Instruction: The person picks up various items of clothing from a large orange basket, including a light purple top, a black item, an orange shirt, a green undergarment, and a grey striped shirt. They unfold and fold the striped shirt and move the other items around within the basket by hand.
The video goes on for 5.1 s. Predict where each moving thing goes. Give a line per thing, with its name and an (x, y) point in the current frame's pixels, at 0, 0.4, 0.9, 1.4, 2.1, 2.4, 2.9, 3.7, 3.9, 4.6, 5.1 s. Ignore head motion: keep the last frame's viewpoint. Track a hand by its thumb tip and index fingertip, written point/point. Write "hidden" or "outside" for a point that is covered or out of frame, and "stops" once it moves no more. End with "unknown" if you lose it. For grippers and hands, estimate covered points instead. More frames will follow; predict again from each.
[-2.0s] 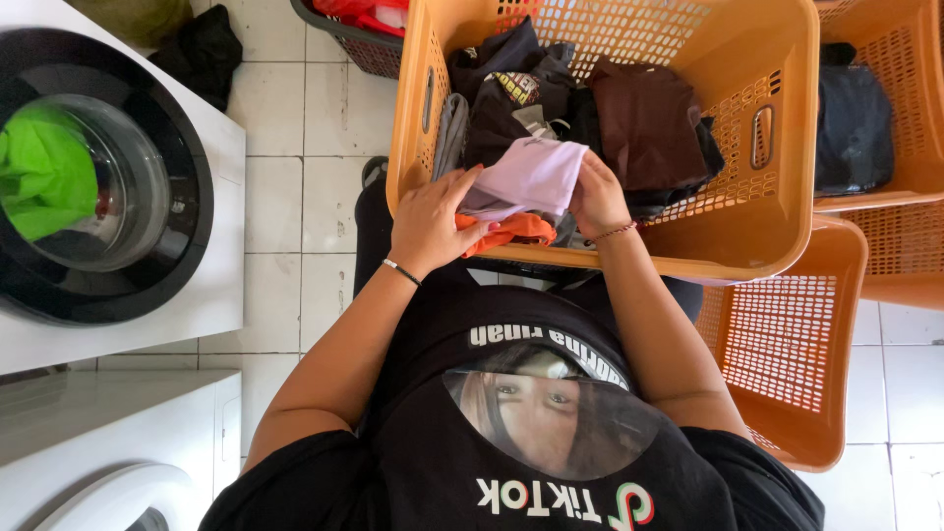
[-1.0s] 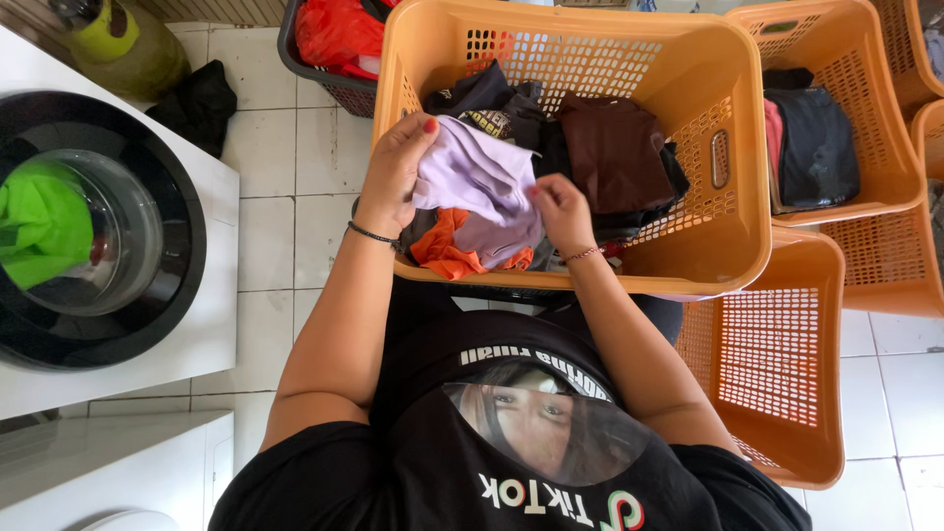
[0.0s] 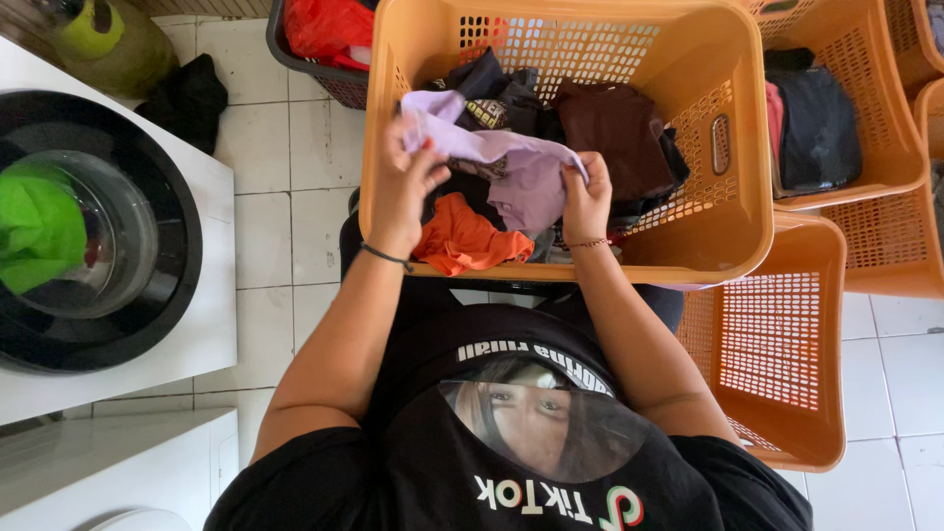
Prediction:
light purple top: (501, 159) (464, 171) (436, 169) (502, 148) (519, 170) (510, 179) (505, 189) (514, 191) (535, 154) (535, 182) (528, 186)
left hand: (430, 145)/(417, 123) (480, 206)/(484, 183) (389, 142)/(409, 134) (375, 78)/(390, 64) (428, 80)/(393, 42) (501, 285)/(512, 220) (472, 243)/(478, 239) (395, 120)/(403, 125) (420, 50)/(431, 54) (465, 245)/(478, 244) (464, 237)/(475, 233)
right hand: (566, 164)/(567, 165) (511, 218)/(497, 199) (509, 222)/(505, 193) (654, 179)/(665, 188) (552, 261)/(553, 252) (505, 262)/(511, 248) (531, 252)/(531, 234) (653, 196)/(655, 183) (663, 130)/(667, 120) (630, 234)/(615, 227) (632, 235)/(624, 222)

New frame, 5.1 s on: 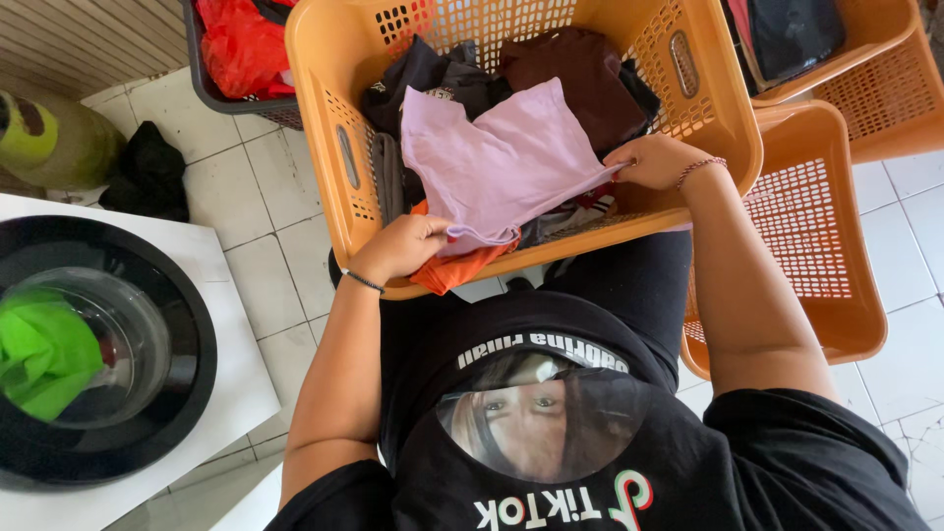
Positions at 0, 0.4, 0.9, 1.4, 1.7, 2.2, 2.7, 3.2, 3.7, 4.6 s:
light purple top: (494, 165) (501, 147) (495, 147) (498, 150) (502, 153) (495, 161) (504, 149) (509, 142) (504, 148) (516, 153)
left hand: (445, 241)/(456, 232) (431, 164)/(440, 160) (452, 187)/(407, 127) (425, 198)/(418, 148) (420, 186)/(430, 154) (420, 180)/(424, 168) (465, 192)/(459, 163) (461, 171)/(459, 155) (440, 107)/(409, 100) (417, 138)/(424, 142)
right hand: (617, 178)/(605, 166) (609, 150)/(605, 146) (585, 166)/(615, 175) (587, 156)/(589, 159) (589, 175)/(594, 167) (529, 148)/(533, 144) (492, 164)/(501, 165) (567, 102)/(571, 103) (555, 105)/(549, 62) (605, 92)/(588, 88)

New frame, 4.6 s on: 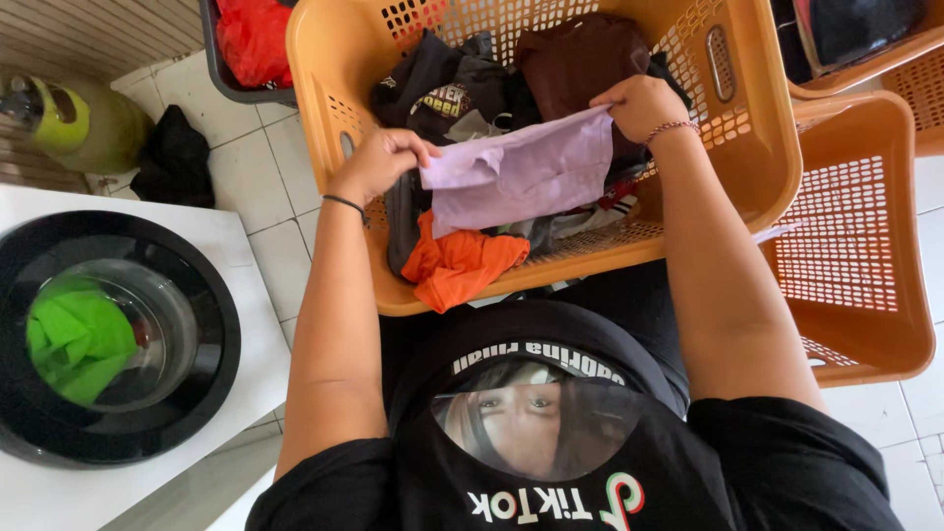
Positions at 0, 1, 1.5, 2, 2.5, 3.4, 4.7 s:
light purple top: (519, 174) (504, 201) (510, 195) (510, 189) (488, 197) (481, 198) (455, 210)
left hand: (418, 160)/(424, 165) (486, 257)/(485, 195) (485, 255)/(482, 192) (486, 254)/(484, 192) (467, 187)/(461, 153) (437, 196)/(415, 140) (443, 175)/(440, 166)
right hand: (615, 110)/(597, 105) (536, 168)/(528, 149) (565, 172)/(590, 189) (561, 151)/(565, 154) (482, 152)/(504, 143) (501, 175)/(510, 191) (479, 241)/(469, 201)

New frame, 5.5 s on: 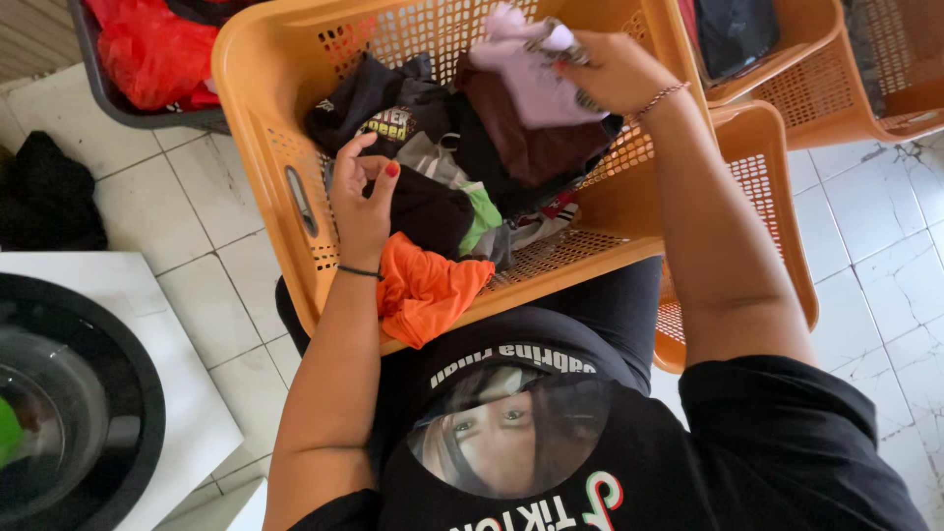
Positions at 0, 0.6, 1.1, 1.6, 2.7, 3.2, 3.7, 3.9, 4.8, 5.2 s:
light purple top: (535, 71) (538, 117) (537, 132) stops
black garment: (431, 207) (431, 207) (431, 207) (426, 217) (456, 173) (458, 196) (427, 232) (453, 232) stops
left hand: (396, 166)/(375, 139) (396, 164)/(388, 148) (385, 156)/(381, 143) (391, 157)/(387, 144) (436, 189)/(439, 160) (412, 176)/(406, 181) (299, 200)/(290, 206) (337, 221)/(322, 215) (291, 210)/(300, 226) (302, 214)/(304, 228)
right hand: (558, 70)/(555, 52) (552, 195)/(527, 142) (484, 216)/(470, 174) (458, 240)/(458, 216) (471, 234)/(494, 145) (478, 194)/(468, 194) (528, 182)/(522, 179) (554, 177)/(549, 172) (575, 178)/(579, 181) (589, 165)/(593, 173)

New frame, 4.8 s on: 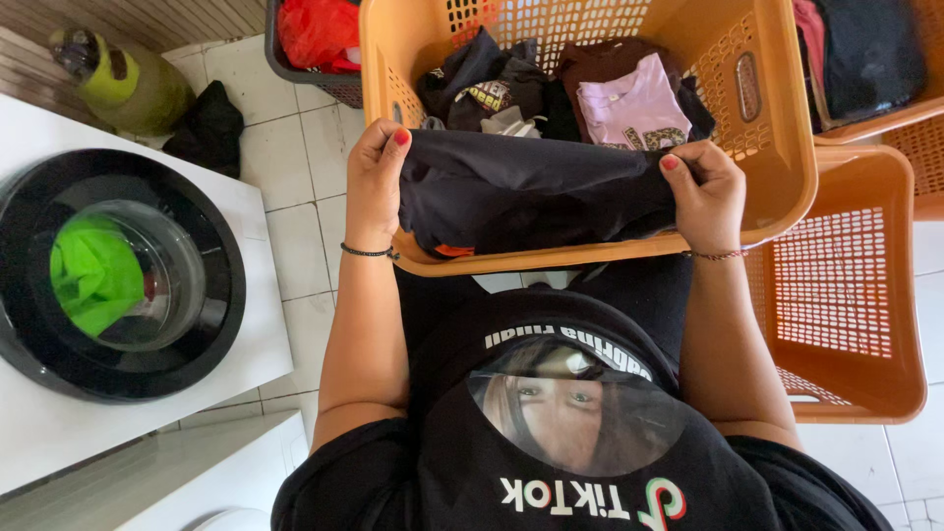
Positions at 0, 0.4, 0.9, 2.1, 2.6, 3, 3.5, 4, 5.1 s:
black garment: (534, 189) (540, 188) (550, 194) (508, 166) (527, 184) (543, 208) (539, 226) (536, 212) (539, 225)
left hand: (404, 130)/(406, 149) (411, 136)/(409, 151) (429, 124)/(428, 127) (479, 115)/(480, 104) (446, 136)/(419, 116) (400, 129)/(386, 132) (437, 230)/(414, 202) (427, 191)/(416, 175) (323, 166)/(333, 156)
right hand: (667, 157)/(670, 162) (684, 146)/(686, 155) (681, 132)/(684, 140) (583, 202)/(576, 184) (671, 177)/(676, 152) (713, 190)/(710, 204) (657, 218)/(686, 206) (699, 200)/(689, 182) (788, 241)/(766, 216)

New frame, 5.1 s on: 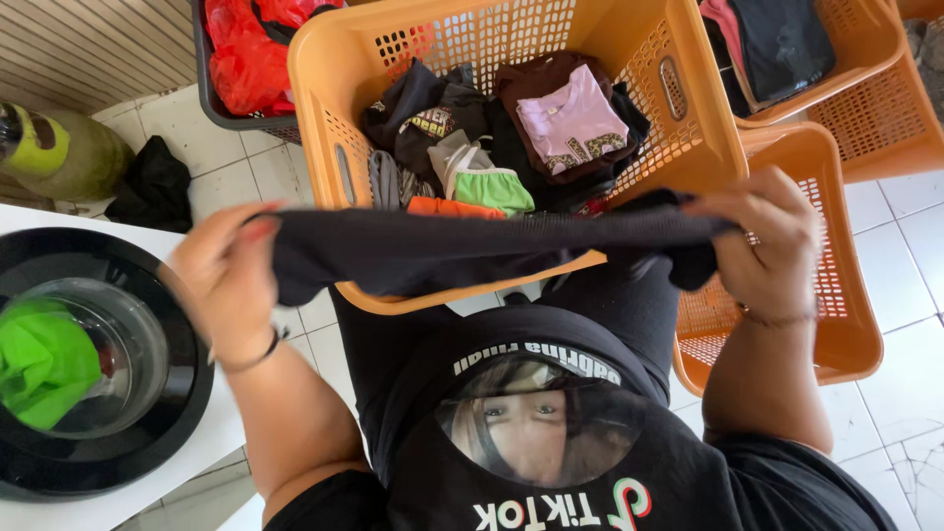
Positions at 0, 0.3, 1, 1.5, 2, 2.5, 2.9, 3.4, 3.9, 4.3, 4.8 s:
black garment: (487, 246) (536, 130) (508, 159) (494, 151) (500, 156) (506, 153) (495, 145) (493, 140) (494, 137) (494, 134) (493, 143)
left hand: (260, 220)/(269, 208) (337, 49)/(344, 32) (391, 125)/(396, 107) (492, 248)/(518, 229) (449, 189)/(455, 197) (497, 264)/(522, 227) (442, 188)/(445, 185) (431, 184)/(433, 185) (437, 184)/(439, 194) (437, 183)/(442, 186) (423, 175)/(421, 174)
right hand: (723, 227)/(698, 207) (797, 127)/(784, 96) (493, 278)/(479, 267) (494, 266)/(481, 267) (593, 153)/(598, 152) (624, 161)/(627, 153) (632, 100)/(628, 102) (587, 121)/(595, 89) (582, 115)/(585, 97) (574, 116)/(582, 112) (595, 95)/(597, 97)

